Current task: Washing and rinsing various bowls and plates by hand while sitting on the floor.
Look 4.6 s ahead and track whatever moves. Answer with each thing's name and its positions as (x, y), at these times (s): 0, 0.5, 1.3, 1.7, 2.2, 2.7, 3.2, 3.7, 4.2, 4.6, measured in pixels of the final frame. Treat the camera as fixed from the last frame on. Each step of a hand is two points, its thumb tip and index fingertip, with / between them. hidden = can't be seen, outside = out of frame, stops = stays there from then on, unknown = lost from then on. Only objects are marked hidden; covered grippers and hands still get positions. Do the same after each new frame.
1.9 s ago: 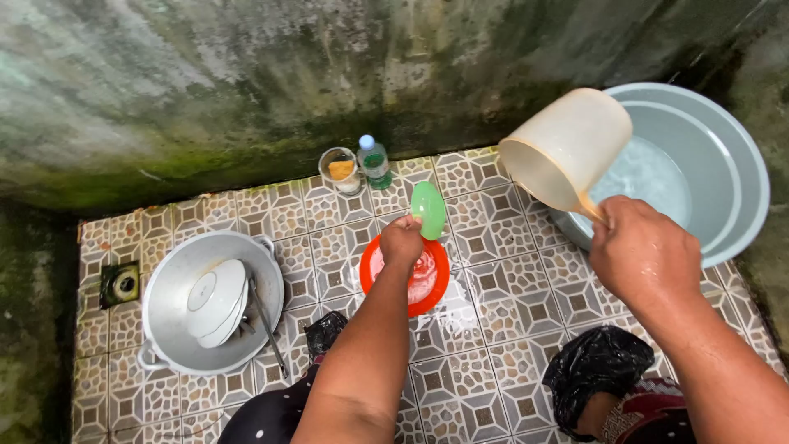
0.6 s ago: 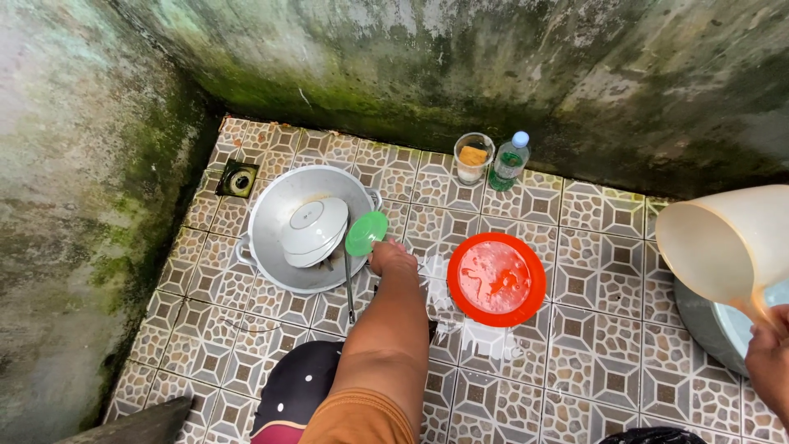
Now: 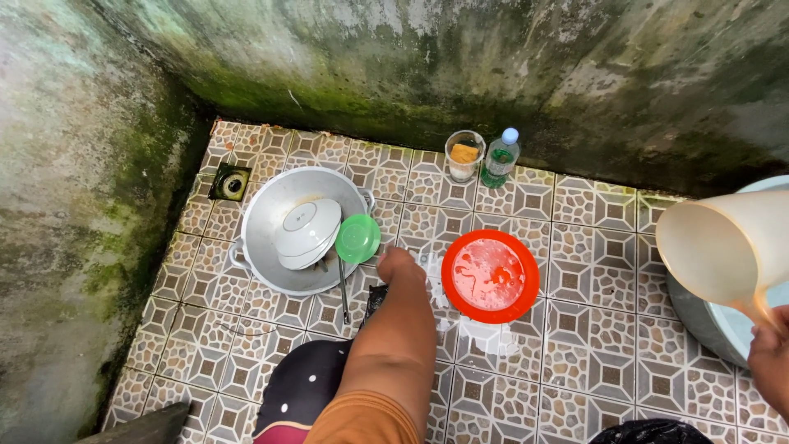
beige plastic water dipper: (727, 249) (724, 254) (727, 256) (752, 262) (750, 265) (752, 260) (754, 257) (756, 259) (767, 265) (777, 274)
red plastic bowl: (489, 275) (489, 275) (489, 275) (489, 275) (489, 281) (492, 278) (495, 274) (501, 271) (523, 256) (553, 252)
left hand: (382, 252)/(387, 246) (375, 250)/(377, 249) (474, 260)/(461, 249) (454, 274)/(438, 265) (449, 281)/(432, 275) (453, 277)/(444, 281) (451, 273)/(449, 267) (459, 270)/(457, 265) (480, 255)/(479, 249) (512, 251)/(512, 246)
right hand: (759, 323)/(763, 330) (765, 333)/(771, 327) (750, 334)/(767, 328) (769, 341)/outside (766, 345)/(787, 337) (766, 341)/(787, 332) (767, 340)/(788, 332) (770, 341)/outside (780, 348)/outside (788, 357)/outside

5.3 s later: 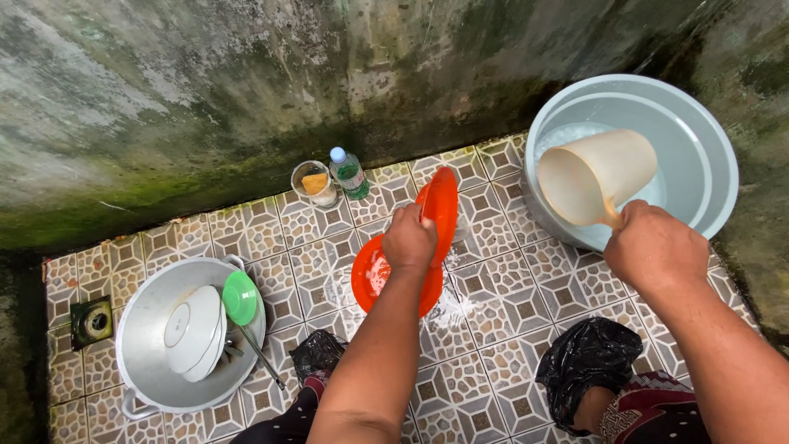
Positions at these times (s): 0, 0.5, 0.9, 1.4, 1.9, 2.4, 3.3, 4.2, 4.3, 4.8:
beige plastic water dipper: (595, 176) (641, 190) (593, 193) (582, 160) (548, 192) (533, 175) (532, 167) (524, 166) (525, 164) (512, 165)
red plastic bowl: (439, 215) (461, 218) (475, 219) (472, 224) (486, 243) (493, 243) (488, 243) (474, 218) (472, 218) (468, 229)
left hand: (426, 219)/(421, 211) (438, 220)/(435, 211) (454, 221)/(450, 214) (448, 224)/(438, 212) (487, 227)/(456, 214) (469, 226)/(483, 217) (442, 212)/(435, 222) (437, 220)/(438, 203) (432, 220)/(431, 203) (425, 210)/(423, 211)
right hand: (624, 235)/(629, 228) (644, 227)/(651, 219) (595, 223)/(598, 222) (627, 202)/(624, 211) (591, 243)/(596, 240) (573, 229)/(578, 228) (567, 220)/(576, 230) (565, 227)/(570, 228) (563, 227)/(570, 226) (555, 225)/(559, 226)

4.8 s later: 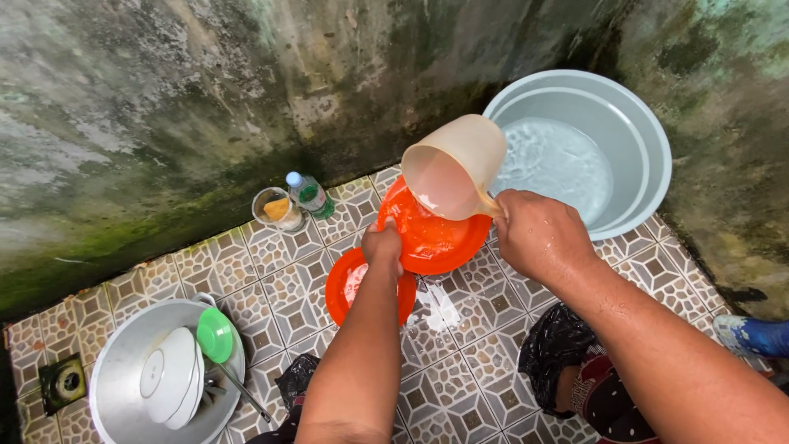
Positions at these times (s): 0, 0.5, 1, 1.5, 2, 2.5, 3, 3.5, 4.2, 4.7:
beige plastic water dipper: (454, 168) (455, 157) (447, 168) (466, 127) (591, 177) (519, 179) (528, 119) (473, 168) (449, 162) (452, 167)
red plastic bowl: (433, 231) (430, 222) (408, 208) (434, 214) (424, 213) (411, 210) (383, 203) (416, 224) (425, 240) (430, 238)
left hand: (391, 219)/(389, 220) (385, 222)/(377, 221) (397, 221)/(384, 200) (398, 223)/(404, 230) (397, 233)/(401, 238) (404, 237)/(405, 237) (401, 210)/(391, 213) (404, 214)/(402, 207) (409, 212)/(412, 209) (417, 213)/(418, 205)
right hand: (500, 217)/(505, 218) (501, 217)/(505, 211) (496, 225)/(499, 218) (518, 202)/(520, 197) (591, 210)/(597, 207) (540, 207)/(541, 210) (568, 166)/(564, 171) (514, 213)/(518, 222) (489, 215)/(498, 214) (493, 216)/(499, 212)

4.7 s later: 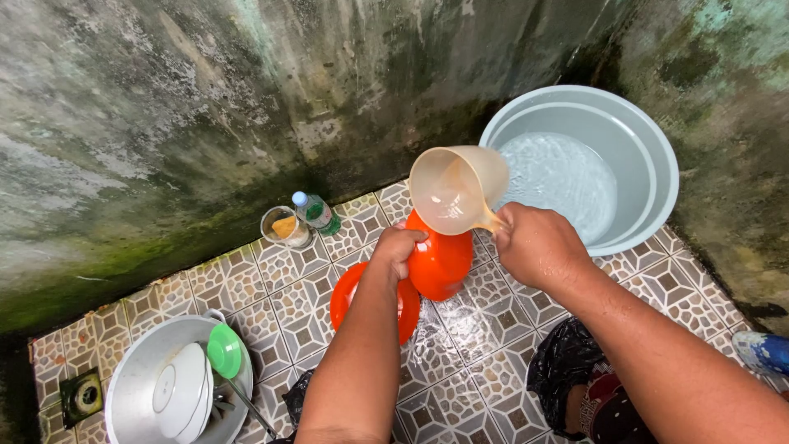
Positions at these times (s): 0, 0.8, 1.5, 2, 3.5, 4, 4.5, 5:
beige plastic water dipper: (457, 189) (449, 177) (455, 166) (466, 143) (532, 169) (475, 177) (458, 170) (457, 163)
red plastic bowl: (439, 255) (433, 257) (437, 247) (448, 210) (423, 218) (427, 233) (396, 207) (399, 190)
left hand: (426, 231)/(427, 223) (427, 223)/(426, 223) (438, 221)/(440, 220) (445, 225)/(444, 212) (420, 232)/(420, 223) (429, 235)/(422, 231) (427, 239)/(427, 237) (431, 233)/(433, 233)
right hand: (499, 237)/(504, 232) (498, 233)/(505, 232) (503, 229)/(506, 220) (513, 213)/(515, 205) (572, 204)/(567, 204) (523, 230)/(520, 218) (508, 227)/(506, 216) (510, 230)/(507, 215)

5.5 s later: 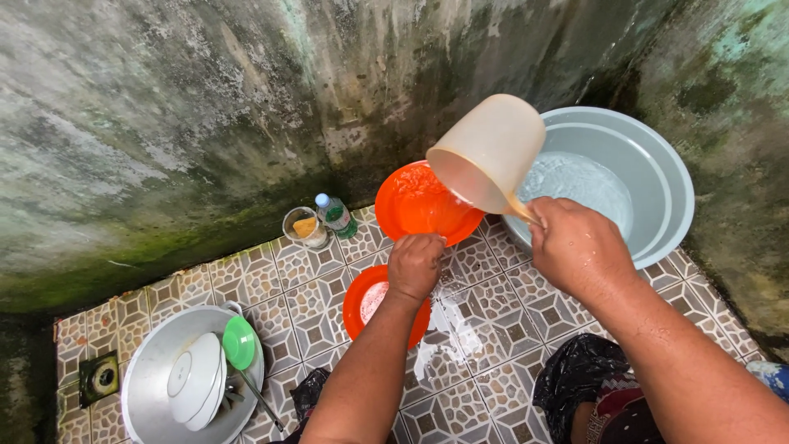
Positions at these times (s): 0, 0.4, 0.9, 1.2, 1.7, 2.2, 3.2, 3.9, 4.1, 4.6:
beige plastic water dipper: (487, 154) (500, 156) (510, 152) (512, 155) (512, 162) (453, 193) (444, 205) (467, 210) stops
red plastic bowl: (428, 203) (415, 204) (431, 207) (420, 227) (385, 224) (288, 247) (189, 377) stops
left hand: (439, 247)/(441, 246) (422, 246)/(428, 239) (416, 221)/(412, 216) (387, 223)/(395, 218) (376, 213)/(379, 213) (254, 263)/(255, 258) (242, 309)/(234, 315) (364, 316)/(336, 322) (361, 326)/(343, 344) (369, 332)/(369, 341)
right hand: (532, 229)/(530, 217) (542, 226)/(541, 218) (545, 225)/(546, 214) (545, 224)/(549, 213) (543, 223)/(547, 207) (493, 258)/(502, 241) (481, 262)/(489, 247) (502, 261)/(509, 248) stops

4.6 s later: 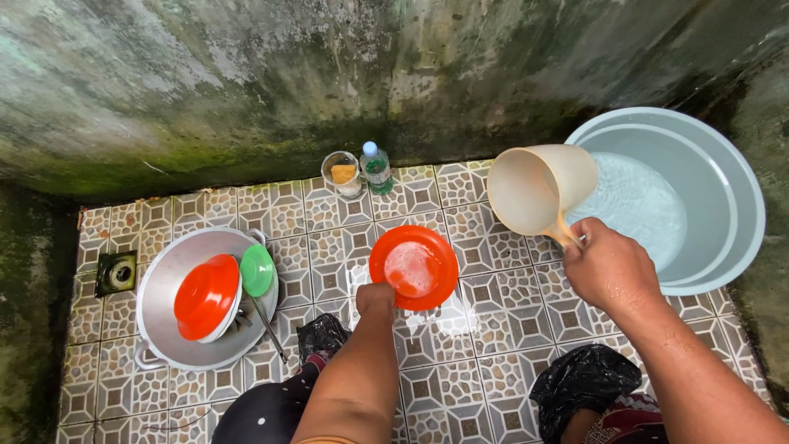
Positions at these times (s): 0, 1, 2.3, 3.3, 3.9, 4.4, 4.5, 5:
beige plastic water dipper: (541, 189) (541, 190) (543, 190) (537, 194) (668, 204) (667, 239) (608, 227) (599, 176)
red plastic plate: (413, 266) (410, 259) (409, 262) (423, 263) (462, 217) (459, 202) (460, 200) (453, 217)
left hand: (385, 292)/(383, 300) (388, 270)/(369, 253) (391, 291)/(392, 297) (396, 285)/(388, 284) (435, 236)/(425, 206) (431, 229)/(420, 201) (430, 229)/(420, 199) (427, 208)/(422, 194)
right hand: (569, 250)/(577, 236) (569, 249)/(578, 235) (570, 248)/(580, 237) (566, 252)/(574, 240) (662, 250)/(675, 237) (635, 263)/(638, 266) (612, 260)/(613, 263) (644, 218)/(636, 222)

